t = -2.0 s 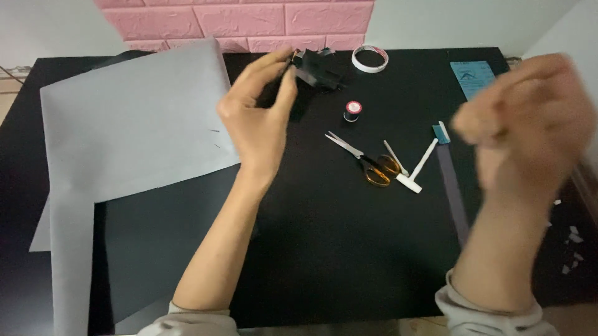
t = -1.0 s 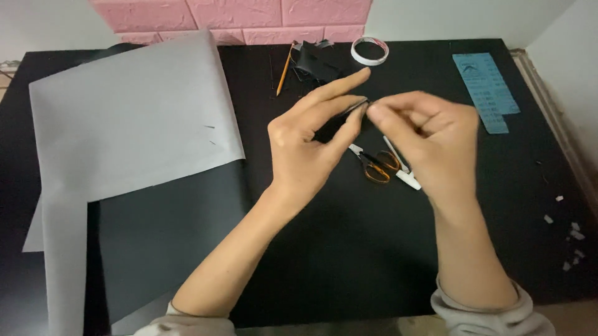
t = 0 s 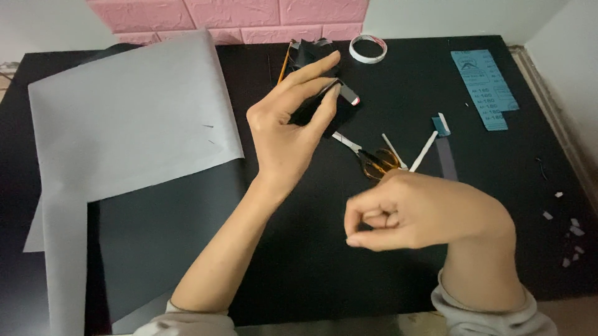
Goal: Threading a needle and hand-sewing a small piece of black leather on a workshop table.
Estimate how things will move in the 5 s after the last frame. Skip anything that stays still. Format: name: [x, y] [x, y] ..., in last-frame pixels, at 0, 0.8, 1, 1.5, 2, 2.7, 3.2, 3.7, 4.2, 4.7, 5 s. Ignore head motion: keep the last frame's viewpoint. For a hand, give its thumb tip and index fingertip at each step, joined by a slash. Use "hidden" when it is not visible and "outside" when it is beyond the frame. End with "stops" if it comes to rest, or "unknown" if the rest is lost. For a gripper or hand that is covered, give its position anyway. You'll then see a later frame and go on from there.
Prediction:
black leather piece with gray strip: [335, 106] [346, 129] [344, 126] [354, 123] [361, 122] [359, 130] [359, 133] [360, 137] [362, 138] [363, 143] [375, 144]
sewing needle with black thread: hidden hidden hidden [346, 172] [356, 150] [376, 108] [376, 109] [375, 111] [376, 112] [377, 114] [384, 124]
left hand: [335, 88]/[341, 82] [365, 108]/[369, 104] [363, 107]/[368, 104] [359, 103]/[363, 98] [355, 101]/[358, 91] [359, 108]/[358, 89] [357, 105]/[357, 88] [361, 110]/[359, 94] [362, 112]/[361, 96] [363, 118]/[366, 105] [362, 128]/[371, 115]
right hand: [351, 245]/[360, 249] [368, 117]/[361, 124] [366, 122]/[364, 136] [345, 189]/[344, 198] [430, 99]/[395, 87] [386, 115]/[385, 106] [385, 116]/[383, 109] [386, 117]/[386, 113] [386, 119]/[388, 113] [385, 124]/[390, 119] [399, 131]/[394, 128]

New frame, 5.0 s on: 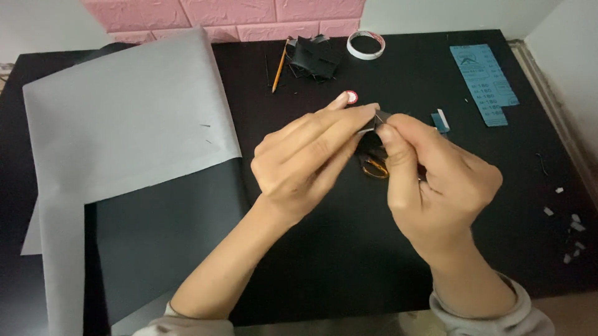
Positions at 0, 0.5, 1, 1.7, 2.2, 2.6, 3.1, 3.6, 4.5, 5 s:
black leather piece with gray strip: [370, 140] [381, 146] [356, 130] [366, 144] [382, 159] [390, 171] [399, 193] [405, 244] [403, 252] [394, 208]
sewing needle with black thread: [379, 119] [391, 123] [372, 108] [372, 91] hidden hidden hidden hidden hidden hidden
left hand: [357, 124]/[366, 110] [373, 141]/[378, 124] [353, 100]/[356, 90] [370, 117]/[377, 111] [368, 117]/[372, 98] [374, 128]/[375, 105] [386, 147]/[391, 127] [405, 192]/[415, 168] [411, 199]/[423, 180] [396, 167]/[406, 146]
right hand: [395, 126]/[390, 124] [401, 128]/[393, 126] [383, 124]/[377, 137] [389, 113]/[385, 131] [403, 96]/[393, 84] [392, 117]/[390, 121] [394, 126]/[399, 135] [422, 152]/[423, 172] [422, 158]/[427, 177] [411, 129]/[415, 147]

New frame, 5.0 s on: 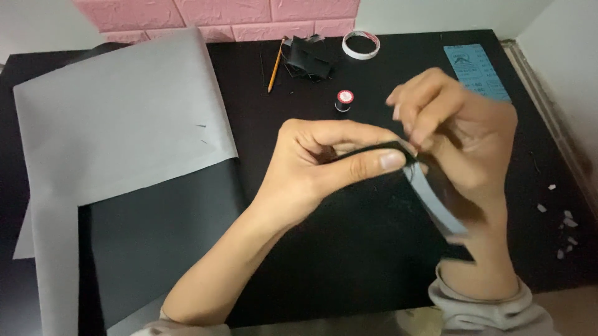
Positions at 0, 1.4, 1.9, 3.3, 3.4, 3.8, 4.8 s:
black leather piece with gray strip: [392, 207] [366, 145] [364, 147] [352, 145] [345, 137] [332, 124] [328, 124]
left hand: [394, 166]/[404, 145] [354, 108]/[357, 93] [353, 110]/[355, 94] [346, 109]/[351, 94] [340, 103]/[341, 85] [326, 89]/[330, 79] [443, 219]/[448, 212]
right hand: [409, 128]/[412, 146] [516, 34]/[504, 38] [540, 40]/[537, 36] [390, 68]/[387, 62] [371, 55]/[366, 52] [338, 103]/[339, 104] [340, 113]/[344, 116]

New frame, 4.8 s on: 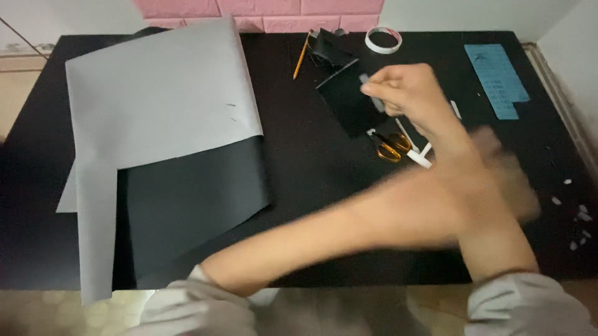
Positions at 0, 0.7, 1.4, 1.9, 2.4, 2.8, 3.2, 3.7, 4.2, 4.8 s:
black leather piece with gray strip: [350, 100] [368, 111] [377, 114] [379, 110] [368, 101] [377, 111] [386, 107] [386, 92] [387, 91] [379, 85]
left hand: [455, 191]/[460, 186] [373, 69]/[372, 69] [377, 78]/[378, 72] [375, 67]/[376, 65] [360, 59]/[359, 54] [374, 70]/[376, 69] [377, 69]/[378, 64] [357, 50]/[357, 41] [359, 50]/[362, 43] [354, 48]/[353, 40]
right hand: [362, 90]/[366, 93] [378, 99]/[380, 102] [396, 92]/[388, 95] [415, 64]/[410, 73] [455, 58]/[462, 66] [426, 63]/[419, 43] [413, 82]/[410, 86] [470, 87]/[467, 93] [468, 106]/[471, 114] [458, 70]/[461, 78]

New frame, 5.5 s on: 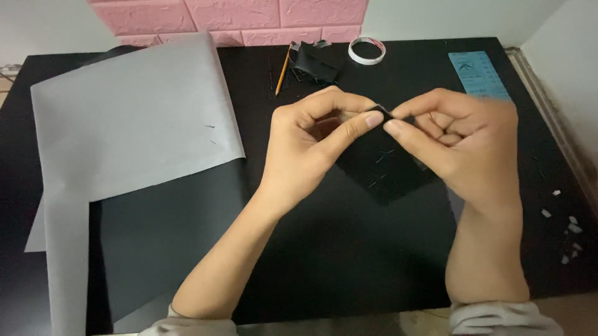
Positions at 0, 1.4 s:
black leather piece with gray strip: [385, 157] [369, 152]
right hand: [388, 121]/[392, 120] [443, 83]/[427, 62]

